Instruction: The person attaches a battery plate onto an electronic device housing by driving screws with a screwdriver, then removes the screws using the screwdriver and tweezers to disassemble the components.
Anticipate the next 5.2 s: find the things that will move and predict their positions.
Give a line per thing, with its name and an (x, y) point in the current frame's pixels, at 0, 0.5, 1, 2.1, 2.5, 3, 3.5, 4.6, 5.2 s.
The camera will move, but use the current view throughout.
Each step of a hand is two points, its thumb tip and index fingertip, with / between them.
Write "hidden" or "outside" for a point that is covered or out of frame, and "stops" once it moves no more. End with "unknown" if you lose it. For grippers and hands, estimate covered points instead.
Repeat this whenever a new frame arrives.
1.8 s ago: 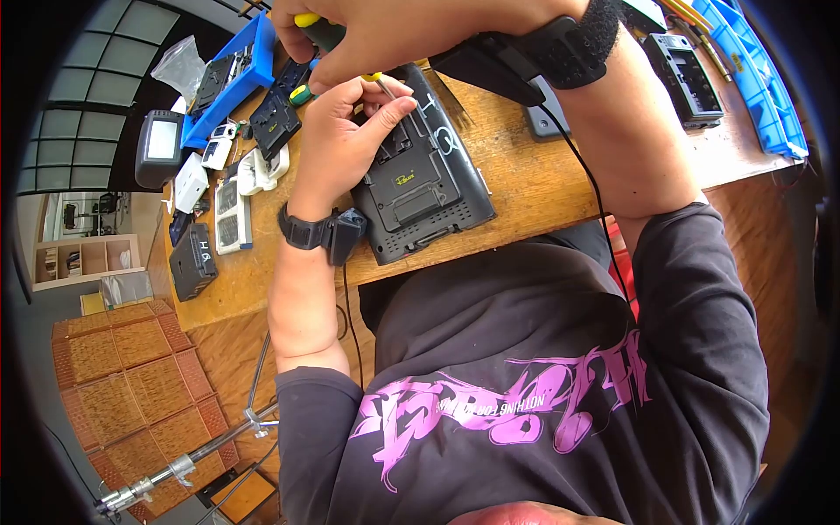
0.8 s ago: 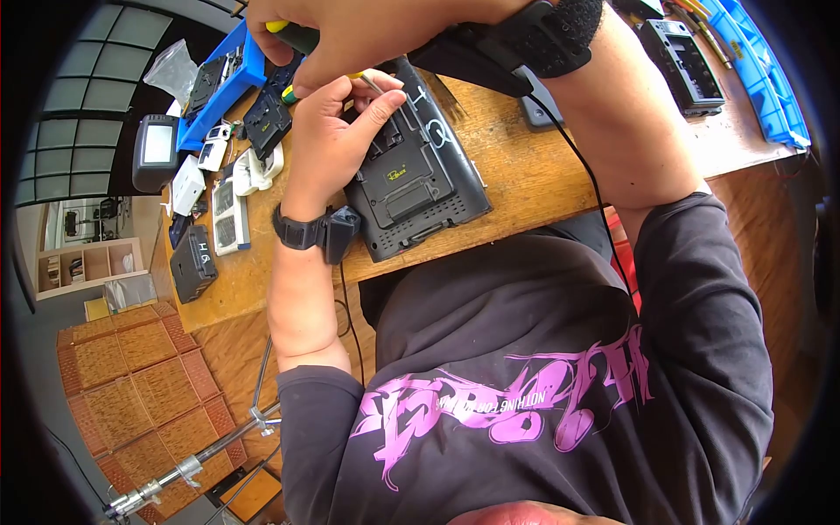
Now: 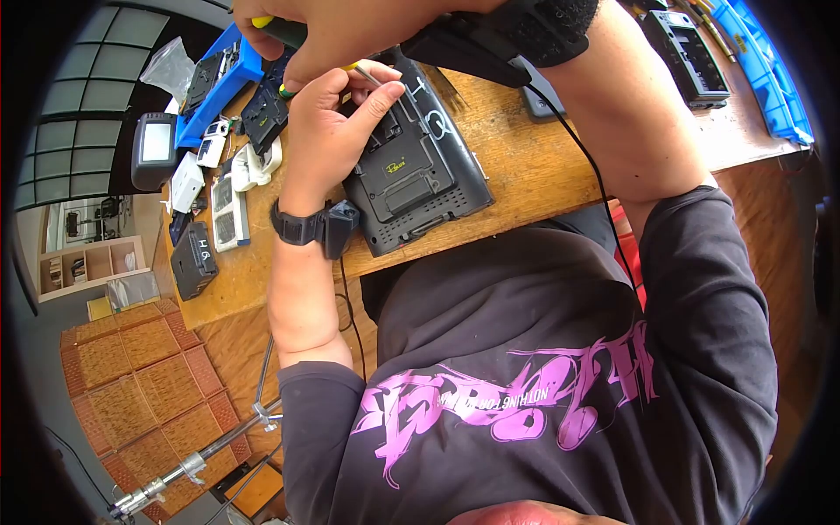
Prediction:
green and yellow screwdriver: (291, 35) (291, 35) (290, 36) (329, 57) (337, 60) (345, 59) (344, 58) (352, 56) (344, 40)
left hand: (398, 90)/(390, 88) (399, 92)/(391, 85) (399, 90)/(391, 85) (386, 82)/(366, 86) (378, 79)/(362, 76) (382, 78)/(366, 70) (381, 81)/(368, 67) (375, 75)/(363, 62) (381, 91)/(378, 78)
right hand: (336, 46)/(351, 18) (335, 53)/(347, 20) (341, 58)/(343, 25) (291, 43)/(339, 9) (309, 33)/(342, 13) (327, 39)/(354, 25) (333, 40)/(342, 17) (341, 48)/(345, 22) (331, 14)/outside

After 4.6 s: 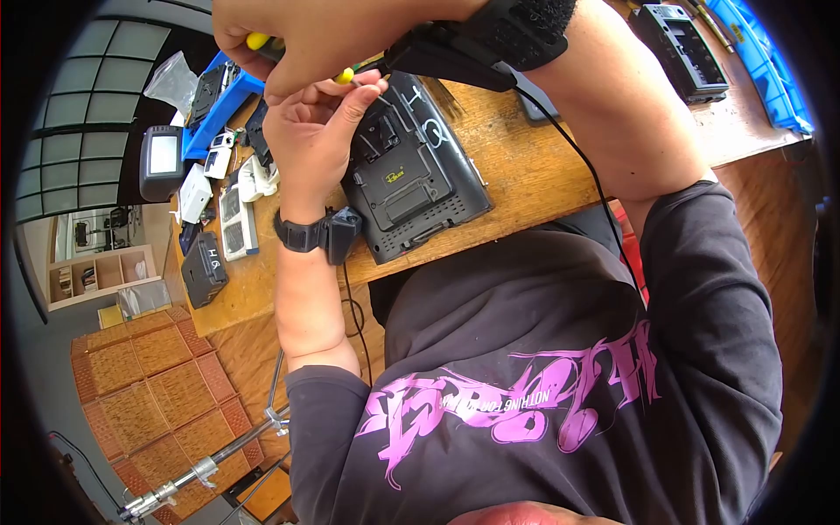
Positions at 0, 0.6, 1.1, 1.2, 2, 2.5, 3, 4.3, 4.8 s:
green and yellow screwdriver: (341, 75) (331, 60) (363, 30) (366, 36) (355, 43) (357, 48) (356, 51) (288, 32) (297, 37)
left hand: (370, 87)/(358, 74) (378, 102)/(374, 89) (382, 106)/(382, 97) (384, 105)/(379, 98) (391, 101)/(383, 93) (386, 106)/(379, 98) (387, 103)/(378, 98) (329, 85)/(324, 75) (330, 91)/(324, 78)
right hand: (329, 69)/(332, 41) (315, 38)/(310, 12) outside (355, 1)/outside (345, 7)/outside (356, 17)/(354, 9) (346, 19)/(351, 8) (277, 62)/(288, 41) (286, 70)/(280, 42)

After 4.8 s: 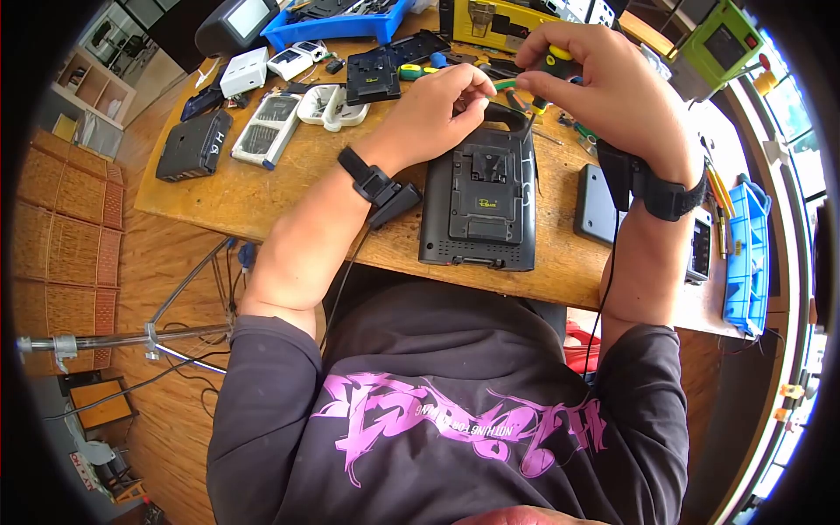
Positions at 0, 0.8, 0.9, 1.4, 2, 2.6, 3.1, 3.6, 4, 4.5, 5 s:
green and yellow screwdriver: (551, 74) (548, 70) (547, 72) (542, 72) (548, 72) (570, 66) (547, 74) (549, 79) (530, 74) (525, 80) (522, 82)
left hand: (485, 105)/(486, 93) (373, 88)/(370, 84) (356, 99)/(354, 96) (351, 97)/(354, 92) (395, 75)/(398, 68) (507, 137)/(513, 132) (504, 145)/(501, 139) (498, 147)/(497, 143) (496, 142)/(498, 135) (498, 148)/(498, 144) (501, 152)/(497, 143)
right hand: (525, 82)/(531, 59) (530, 83)/(536, 62) (532, 80)/(536, 60) (526, 81)/(530, 57) (540, 81)/(542, 65) (564, 75)/(567, 65) (545, 78)/(550, 69) (550, 93)/(553, 83) (521, 78)/(538, 74) (512, 84)/(528, 81) (511, 79)/(514, 73)

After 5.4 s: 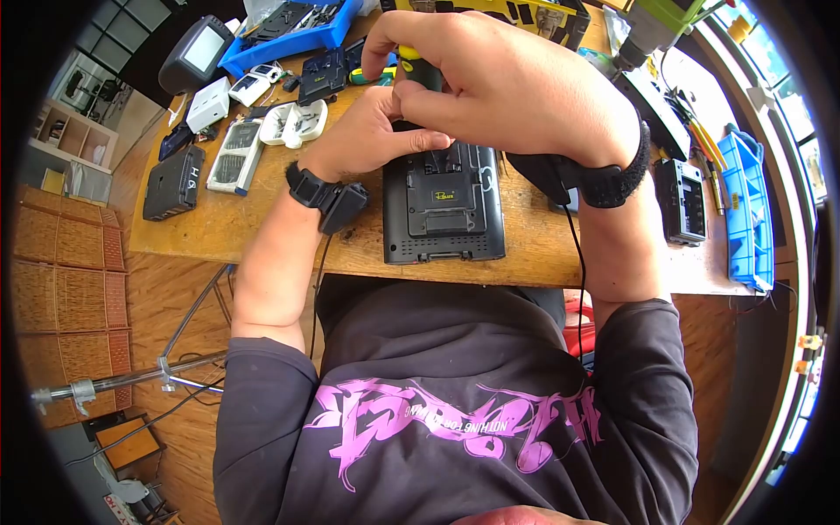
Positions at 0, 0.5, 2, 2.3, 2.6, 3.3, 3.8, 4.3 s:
green and yellow screwdriver: (423, 77) (431, 57) (423, 63) (423, 65) (425, 64) (433, 96) (434, 99) (436, 108)
right hand: (412, 95)/(394, 67) (406, 48)/(418, 44) (409, 73)/(416, 48) (405, 80)/(414, 50) (404, 75)/(407, 50) (403, 41)/(424, 47) (402, 46)/(422, 53) (404, 56)/(412, 59)

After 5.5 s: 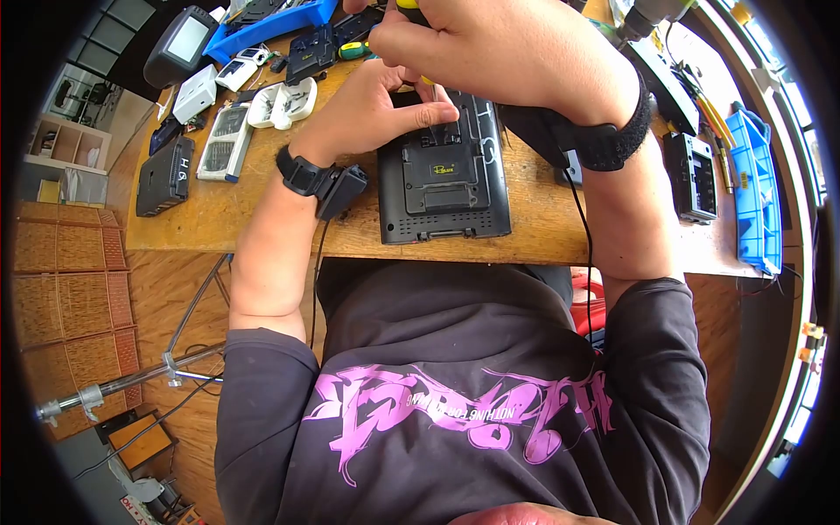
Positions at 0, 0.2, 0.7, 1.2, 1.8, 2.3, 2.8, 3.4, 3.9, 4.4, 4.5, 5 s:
green and yellow screwdriver: (425, 76) (426, 75) (423, 61) (432, 72) (449, 76) (450, 82) (460, 68) (491, 43) (457, 8) (461, 21) (496, 22) (561, 48)
left hand: (454, 117)/(440, 110) (447, 107)/(451, 99) (446, 107)/(431, 103) (444, 105)/(439, 91) (454, 105)/(453, 73) (452, 104)/(461, 83) (450, 113)/(448, 89) (439, 117)/(435, 109) (436, 120)/(425, 106) (431, 124)/(418, 110) (430, 124)/(420, 108) (432, 118)/(432, 109)
right hand: (386, 22)/(385, 4) (392, 19)/outside (398, 18)/outside (409, 37)/(427, 21) (432, 55)/(444, 29) (445, 55)/(455, 29) (469, 43)/(473, 13) (488, 19)/outside (429, 26)/outside (434, 27)/outside (459, 20)/outside (544, 26)/(565, 8)

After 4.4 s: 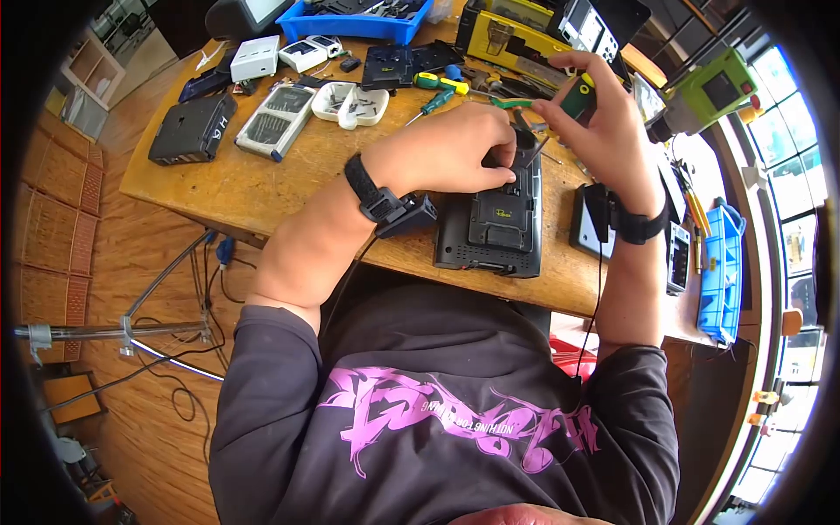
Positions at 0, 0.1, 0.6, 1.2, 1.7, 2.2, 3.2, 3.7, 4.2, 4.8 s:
green and yellow screwdriver: (567, 110) (586, 119) (607, 143) (605, 143) (600, 144) (598, 143) (601, 143) (595, 146) (591, 144) (585, 173)
left hand: (508, 175)/(499, 160) (507, 175)/(501, 159) (509, 171)/(509, 163) (514, 161)/(508, 149) (347, 78)/(338, 77) (335, 84)/(326, 84) (526, 125)/(522, 119) (518, 138)/(511, 135) (515, 140)/(508, 132) (510, 138)/(505, 132)
right hand: (548, 106)/(562, 70) (562, 107)/(582, 73) (603, 124)/(619, 112) (606, 129)/(621, 117) (602, 126)/(614, 113) (600, 125)/(609, 113) (598, 126)/(611, 116) (595, 125)/(609, 115) (596, 122)/(610, 114) (602, 157)/(626, 132)

